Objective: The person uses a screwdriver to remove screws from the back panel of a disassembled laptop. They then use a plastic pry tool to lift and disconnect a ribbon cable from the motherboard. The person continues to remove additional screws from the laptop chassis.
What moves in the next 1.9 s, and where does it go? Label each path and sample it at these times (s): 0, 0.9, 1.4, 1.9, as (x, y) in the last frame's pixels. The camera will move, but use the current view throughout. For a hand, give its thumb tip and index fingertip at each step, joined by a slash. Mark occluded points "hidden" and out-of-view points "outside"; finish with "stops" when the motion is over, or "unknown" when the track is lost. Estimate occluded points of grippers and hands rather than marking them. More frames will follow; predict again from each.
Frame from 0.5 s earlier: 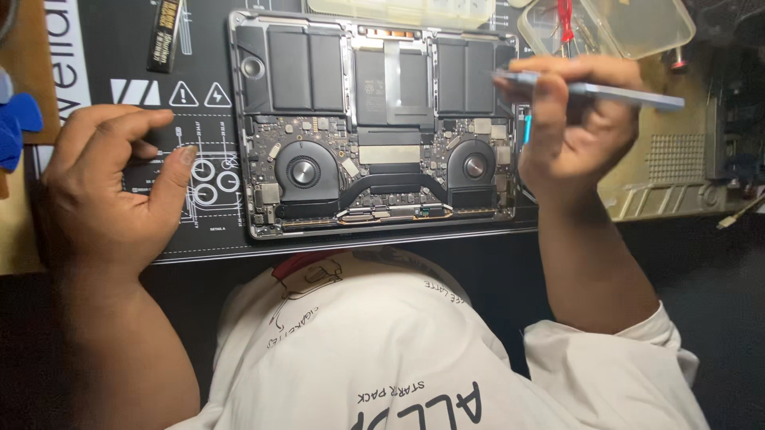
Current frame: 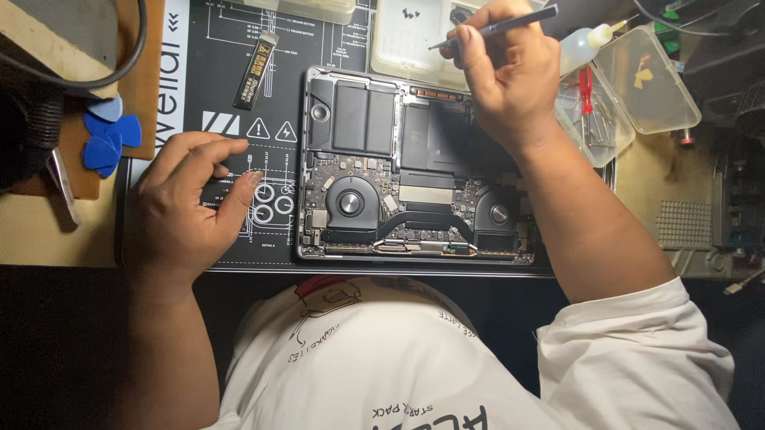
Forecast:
metal tweezers: (494, 29) (516, 53) (526, 283) (510, 285)
right hand: (465, 28)/(461, 40) (483, 62)/(487, 49) (492, 277)/(508, 268) (479, 275)/(494, 271)

